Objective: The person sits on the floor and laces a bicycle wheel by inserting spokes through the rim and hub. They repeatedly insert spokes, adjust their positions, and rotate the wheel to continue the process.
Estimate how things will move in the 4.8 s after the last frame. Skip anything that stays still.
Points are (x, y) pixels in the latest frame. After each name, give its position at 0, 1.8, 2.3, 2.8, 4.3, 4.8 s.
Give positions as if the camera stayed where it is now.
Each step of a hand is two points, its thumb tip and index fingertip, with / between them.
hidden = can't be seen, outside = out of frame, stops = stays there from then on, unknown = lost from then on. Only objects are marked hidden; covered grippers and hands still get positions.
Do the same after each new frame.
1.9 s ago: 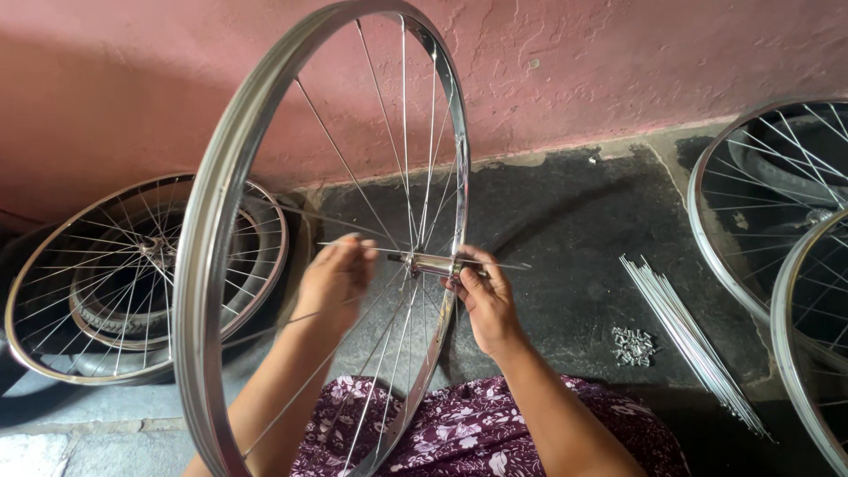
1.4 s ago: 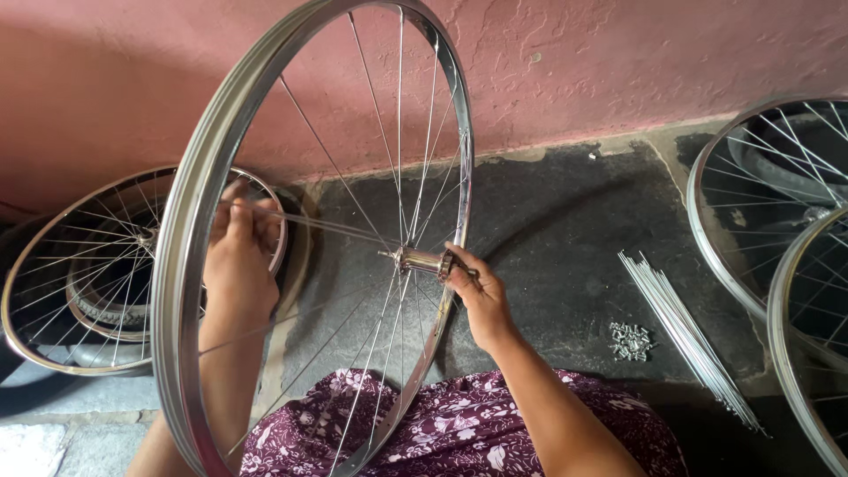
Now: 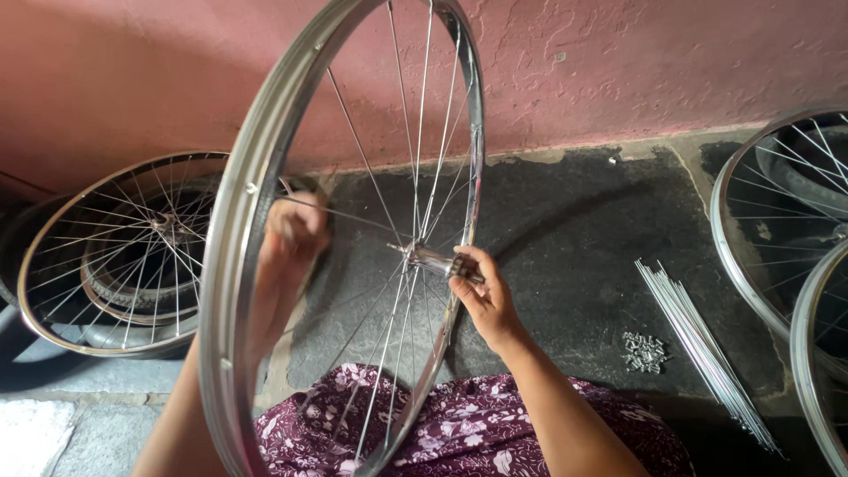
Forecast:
partly laced silver bicycle wheel: (411, 253) (473, 244) hidden hidden hidden hidden
right hand: (452, 279)/(455, 252) (477, 302)/(469, 284) (477, 283)/(478, 278) (484, 273)/(502, 268) (519, 291)/(516, 291) (475, 244)/(469, 246)

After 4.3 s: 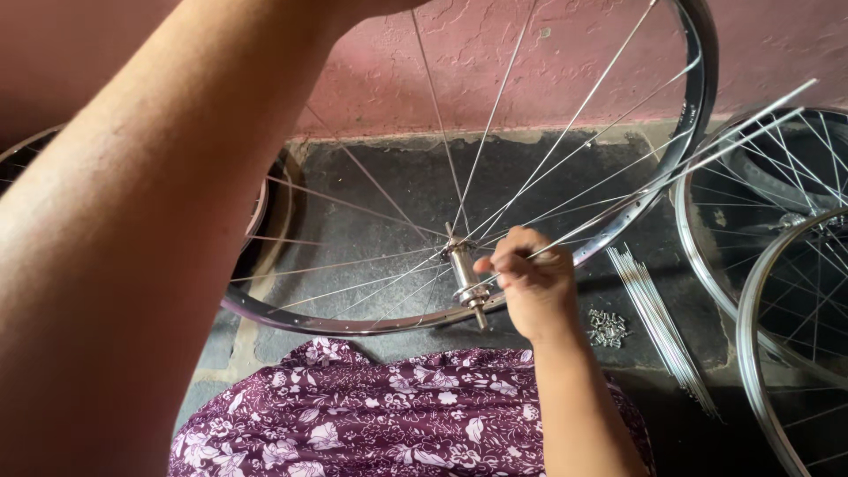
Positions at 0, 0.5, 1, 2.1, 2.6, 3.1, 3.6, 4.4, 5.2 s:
partly laced silver bicycle wheel: hidden hidden (448, 215) (426, 253) (421, 261) (411, 270) (402, 273) (397, 279) (397, 280)
right hand: (502, 263)/(498, 263) (460, 215)/(454, 217) (488, 217)/(489, 210) (450, 195)/(444, 164) (444, 205)/(428, 201) (441, 212)/(446, 208) (423, 210)/(432, 211) (421, 219)/(432, 218) (422, 223)/(432, 225)

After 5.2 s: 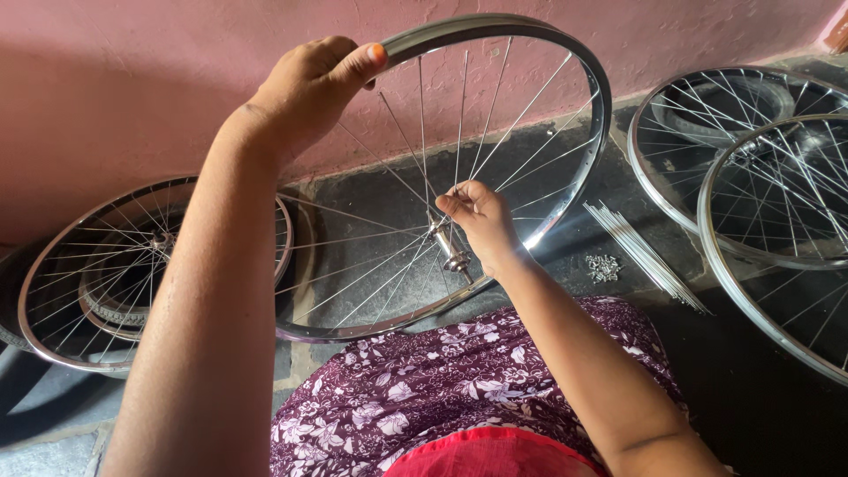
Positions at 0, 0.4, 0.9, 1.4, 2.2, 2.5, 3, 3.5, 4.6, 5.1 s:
partly laced silver bicycle wheel: (439, 225) (439, 224) (443, 233) (444, 226) (430, 218) (414, 228) (399, 225) (411, 205) (420, 183) (425, 213)
left hand: (383, 53)/(366, 83) (380, 48)/(373, 77) (384, 65)/(382, 86) (353, 101)/(346, 127) (371, 281)/(385, 207) (360, 347)/(362, 292) (326, 341)/(320, 287) (304, 278)/(296, 231) (431, 162)/(433, 132) (489, 290)/(486, 244)
right hand: (439, 200)/(446, 203) (440, 201)/(445, 203) (453, 227)/(442, 219) (459, 224)/(452, 218) (449, 223)/(436, 213) (420, 247)/(408, 235) (563, 244)/(560, 238) (620, 271)/(625, 272) (493, 299)/(489, 290) (469, 385)/(463, 383)

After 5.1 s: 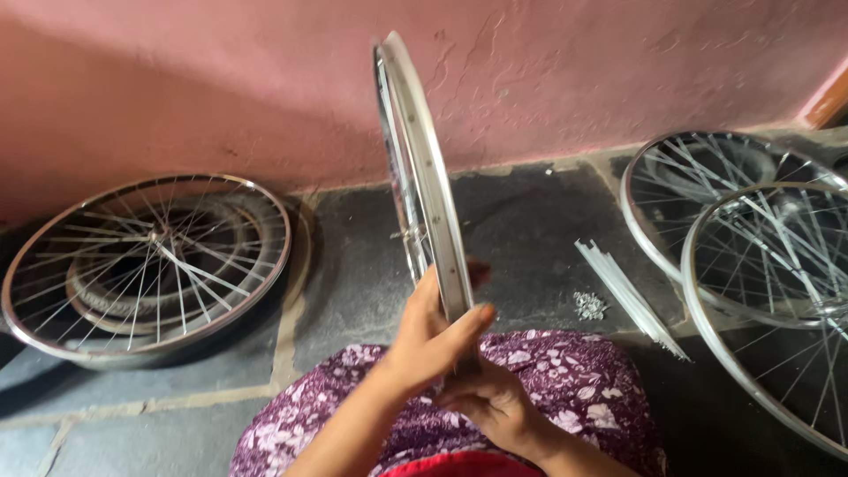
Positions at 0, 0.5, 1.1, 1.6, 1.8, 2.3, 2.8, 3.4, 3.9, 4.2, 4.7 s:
partly laced silver bicycle wheel: (424, 232) (414, 234) (400, 238) stops
small metal spoke nipple: hidden hidden hidden (525, 297) (482, 278) (464, 263) (453, 273) (456, 277) hidden hidden hidden
left hand: (477, 312)/(478, 267) (470, 284)/(478, 281) (462, 288)/(467, 287) (461, 269)/(469, 267) (455, 270)/(464, 265) (459, 267)/(467, 257) (448, 271)/(456, 263) (449, 273)/(462, 265) (452, 278)/(461, 270) (452, 272)/(464, 276) (449, 270)/(461, 263)
right hand: (447, 405)/(442, 401) (456, 400)/(448, 397) (479, 396)/(473, 398) (532, 304)/(533, 289) (491, 284)/(495, 271) (473, 274)/(469, 257) (459, 293)/(454, 277) (471, 311)/(459, 282) (468, 378)/(498, 331) (467, 379)/(497, 335) (464, 381)/(491, 335)

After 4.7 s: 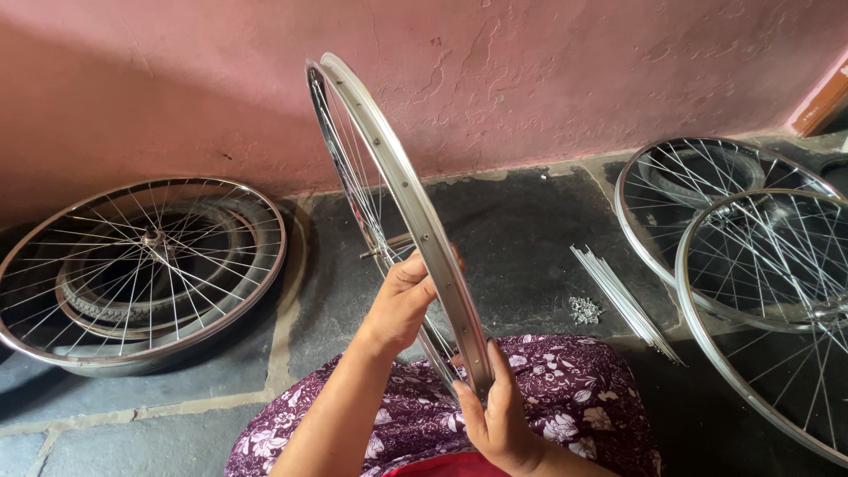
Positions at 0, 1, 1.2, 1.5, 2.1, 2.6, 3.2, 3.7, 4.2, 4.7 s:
partly laced silver bicycle wheel: (398, 242) (384, 232) (371, 237) (386, 244) (371, 257) (383, 263) (398, 254) (397, 249) (389, 246) (377, 237)
bundle of steel spokes: (623, 301) (623, 301) (623, 301) (623, 301) (627, 304) (624, 301) (664, 411) (657, 397) (659, 366) (659, 366)
left hand: (446, 277)/(458, 270) (380, 238)/(360, 198) (354, 264)/(328, 208) (335, 334)/(311, 268) (258, 392)/(245, 364) (235, 391)/(242, 395) (304, 405)/(279, 343) (323, 399)/(304, 341) (333, 348)/(282, 280) (284, 316)/(251, 237)
right hand: (461, 389)/(488, 342) (406, 401)/(416, 333) (408, 411)/(401, 353) (533, 341)/(531, 318) (626, 339)/(656, 323) (626, 340)/(637, 337) (674, 447)/(681, 448) (693, 435)/(692, 439) (683, 424)/(698, 434) (649, 352)/(639, 332)

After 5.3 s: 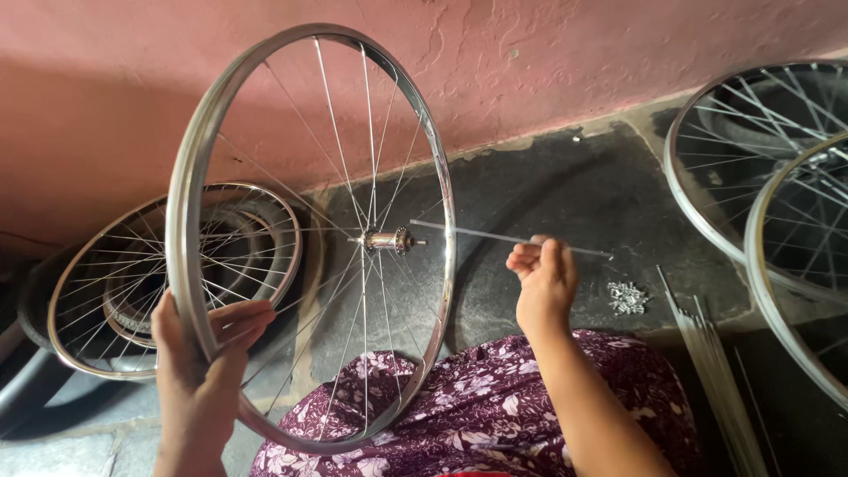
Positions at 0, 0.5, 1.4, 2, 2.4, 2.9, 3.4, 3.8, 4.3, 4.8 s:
partly laced silver bicycle wheel: (364, 238) (362, 241) (369, 242) (396, 243) (400, 239) (393, 244) (387, 246) (388, 245) (376, 248) (372, 251)
thin steel spoke: (511, 238) (488, 247) (470, 247) (451, 237) (443, 233) (430, 239) (403, 245) (316, 238) (299, 263) (298, 271)
left hand: (236, 344)/(183, 276) (221, 345)/(159, 290) (226, 386)/(172, 304) (294, 414)/(248, 351) (291, 396)/(296, 352) (356, 241)/(362, 237) (321, 235)/(327, 231) (243, 228)/(243, 224) (219, 243)/(247, 221) (280, 349)/(279, 302)
right hand: (552, 240)/(537, 238) (531, 250)/(516, 248) (511, 249)/(502, 249) (490, 237)/(485, 235) (429, 240)/(449, 228) (420, 248)/(439, 234) (414, 250)/(437, 232) (416, 249)/(436, 231) (415, 244)/(412, 235) (417, 251)/(411, 244)

